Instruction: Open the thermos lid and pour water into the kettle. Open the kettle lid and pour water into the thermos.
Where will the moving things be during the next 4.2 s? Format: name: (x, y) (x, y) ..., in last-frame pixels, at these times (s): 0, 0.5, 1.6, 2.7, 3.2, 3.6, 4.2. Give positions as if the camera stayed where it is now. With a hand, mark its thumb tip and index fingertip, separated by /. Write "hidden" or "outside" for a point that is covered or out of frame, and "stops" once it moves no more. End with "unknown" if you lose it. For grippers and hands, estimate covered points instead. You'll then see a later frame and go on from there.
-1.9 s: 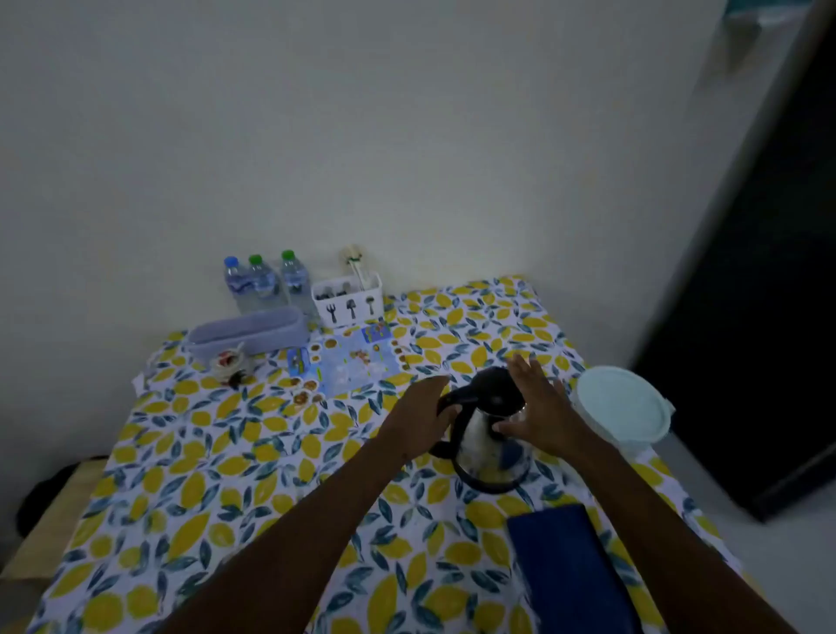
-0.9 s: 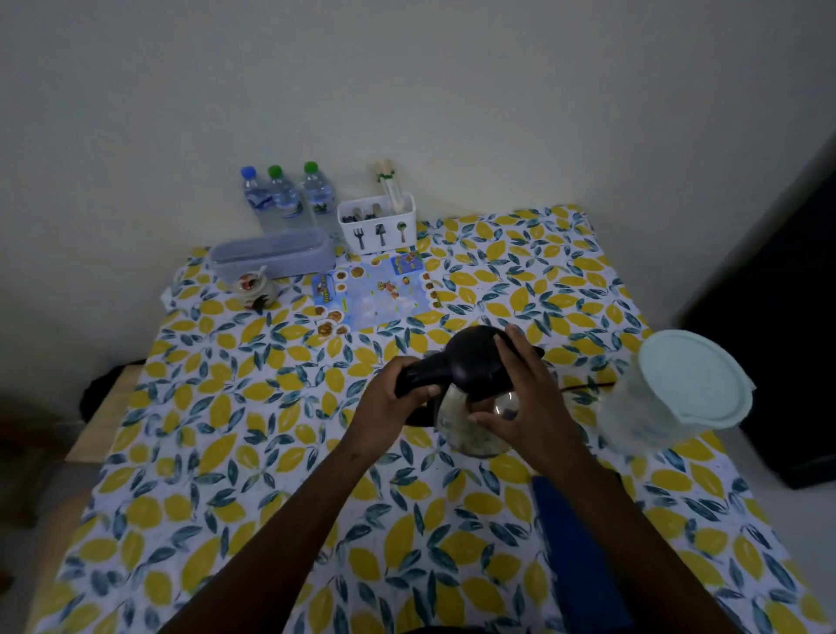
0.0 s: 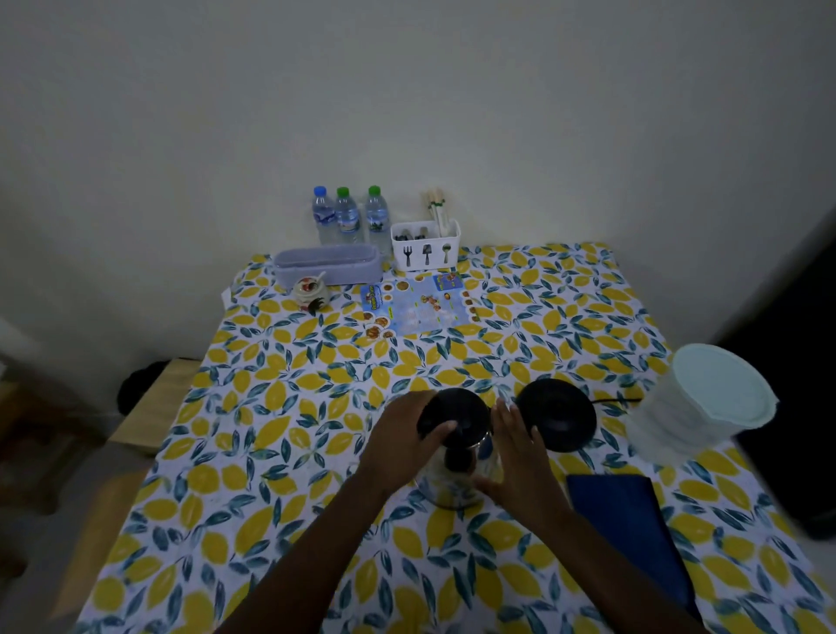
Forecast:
clear plastic pitcher with mint lid: (698, 405) (698, 405) (698, 405) (697, 399) (698, 400) (669, 403) (587, 381)
left hand: (458, 420)/(439, 394) (464, 403)/(447, 380) (499, 448)/(500, 417) (754, 441)/(729, 370) (745, 435)/(737, 374) (725, 423)/(714, 364) (632, 396)/(614, 340)
right hand: (466, 475)/(497, 409) (461, 475)/(496, 410) (533, 507)/(565, 459) (751, 381)/(740, 385) (753, 385)/(750, 398) (725, 374)/(733, 388) (631, 328)/(640, 339)

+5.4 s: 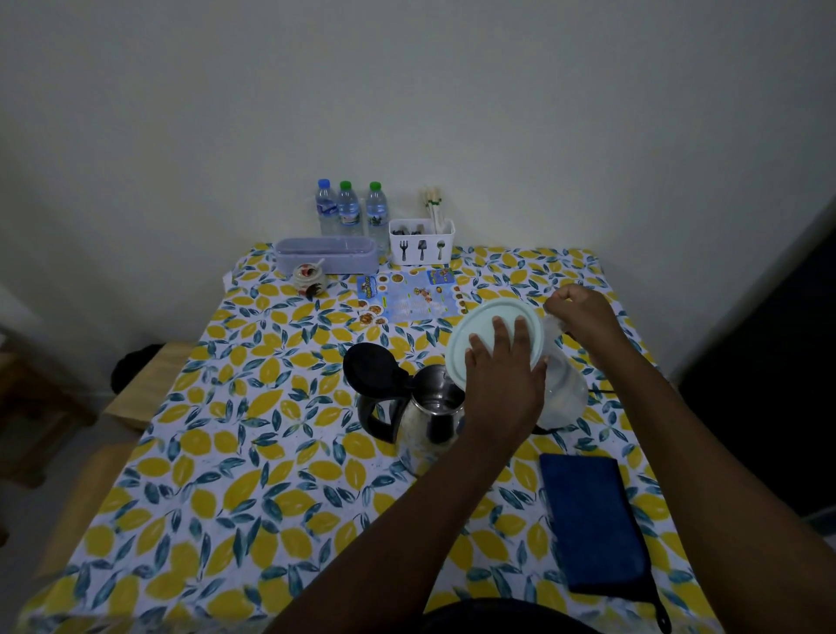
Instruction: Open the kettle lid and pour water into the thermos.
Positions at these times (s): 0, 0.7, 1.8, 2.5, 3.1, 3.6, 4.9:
clear plastic pitcher with mint lid: (516, 362) (518, 365) (516, 359) (517, 368) (591, 384) (661, 380) (668, 387)
left hand: (542, 359)/(516, 321) (544, 361)/(516, 324) (536, 352)/(509, 315) (547, 370)/(527, 327) (635, 400)/(628, 358) (699, 408)/(693, 368) (544, 417)/(542, 392)
right hand: (544, 306)/(549, 310) (544, 306)/(549, 311) (537, 295)/(541, 304) (554, 318)/(558, 327) (651, 369)/(652, 377) (720, 375)/(717, 380) (563, 448)/(586, 412)

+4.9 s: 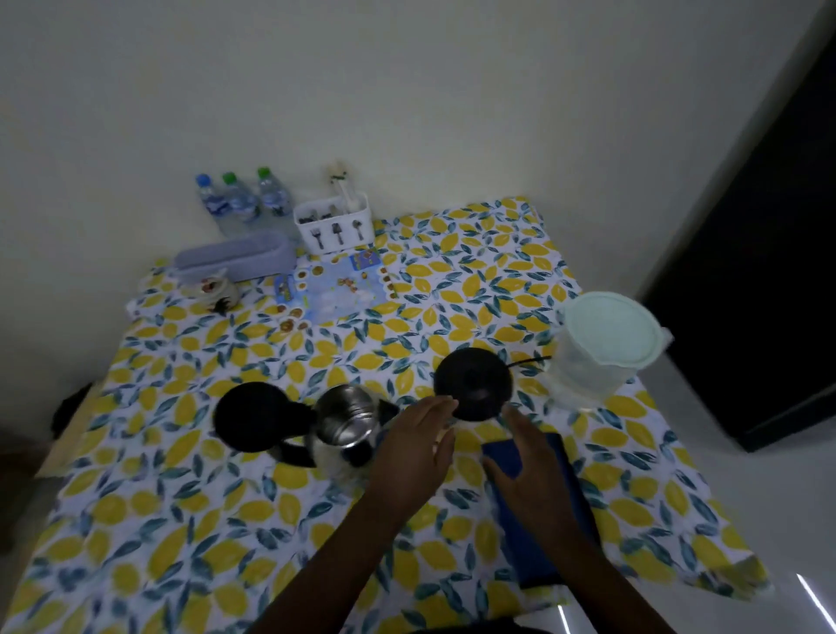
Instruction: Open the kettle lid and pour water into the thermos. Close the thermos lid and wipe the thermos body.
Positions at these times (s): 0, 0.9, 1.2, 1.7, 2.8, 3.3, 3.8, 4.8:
dark blue cloth: (539, 510) (539, 510) (539, 510) (539, 510) (491, 477) (400, 420) (397, 435) (350, 503)
left hand: (453, 429)/(451, 398) (304, 416)/(280, 369) (365, 428)/(359, 381) (370, 421)/(360, 379) (422, 453)/(423, 428) (371, 422)/(344, 384) (369, 423)/(345, 386) (345, 424)/(346, 377)
right hand: (481, 455)/(505, 407) (352, 474)/(396, 400) (361, 470)/(397, 400) (380, 474)/(406, 408) (492, 459)/(489, 431) (373, 377)/(366, 379) (393, 396)/(383, 400) (330, 493)/(399, 462)

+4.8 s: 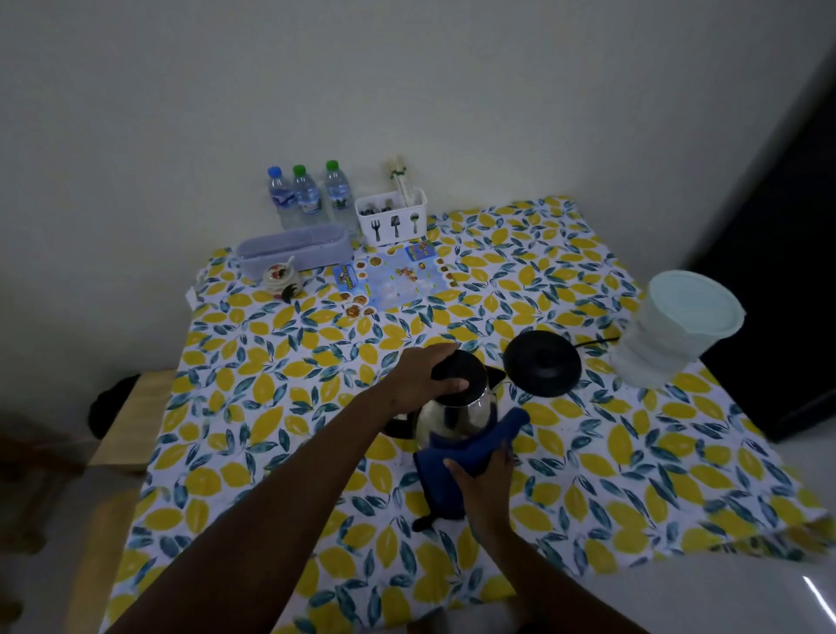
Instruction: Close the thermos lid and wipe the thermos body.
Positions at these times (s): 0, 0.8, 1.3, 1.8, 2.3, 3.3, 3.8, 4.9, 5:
steel electric kettle with black lid and handle: (455, 403) (454, 401) (454, 408) (436, 338) (423, 347) stops
dark blue cloth: (460, 464) (452, 464) (501, 461) (517, 420) (517, 422) (488, 427) (494, 469) (647, 465) (652, 461)
left hand: (466, 384)/(455, 345) (465, 383)/(451, 345) (430, 397)/(411, 387) (410, 335)/(393, 334) (391, 364)/(372, 359) (396, 499)/(369, 464) (395, 501)/(370, 465) (524, 494)/(512, 453) (536, 492)/(524, 452)
right hand: (443, 453)/(500, 427) (441, 451)/(496, 431) (492, 451)/(512, 422) (507, 431)/(519, 390) (481, 434)/(495, 402) (465, 439)/(464, 411) (491, 499)/(476, 469) (611, 480)/(616, 445) (610, 476)/(625, 444)

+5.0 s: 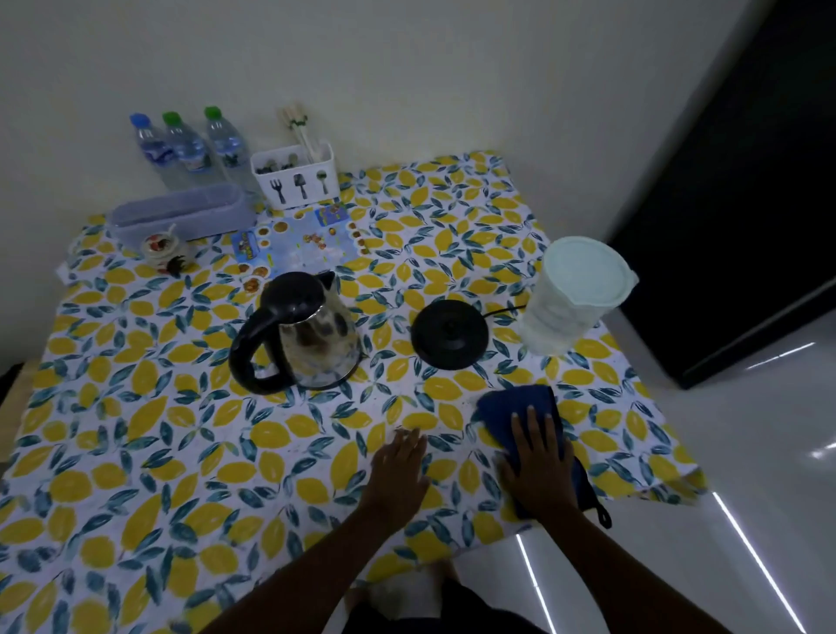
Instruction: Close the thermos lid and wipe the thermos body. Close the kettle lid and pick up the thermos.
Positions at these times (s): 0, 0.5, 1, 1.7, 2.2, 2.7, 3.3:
steel electric kettle with black lid and handle: (306, 331) (306, 331) (306, 331) (302, 330) (415, 300) (449, 304) (447, 307)
dark blue cloth: (530, 438) (514, 425) stops
left hand: (428, 471)/(420, 431) (422, 471)/(412, 430) (279, 374)/(260, 344) (270, 336)/(265, 332) (389, 290)/(384, 284) (425, 291)/(417, 280) (398, 290)/(387, 266)
right hand: (499, 450)/(518, 416) (470, 459)/(474, 423) (328, 366)/(321, 311) (296, 342)/(284, 283) (415, 311)/(432, 245) (447, 309)/(461, 252) (443, 296)/(455, 251)

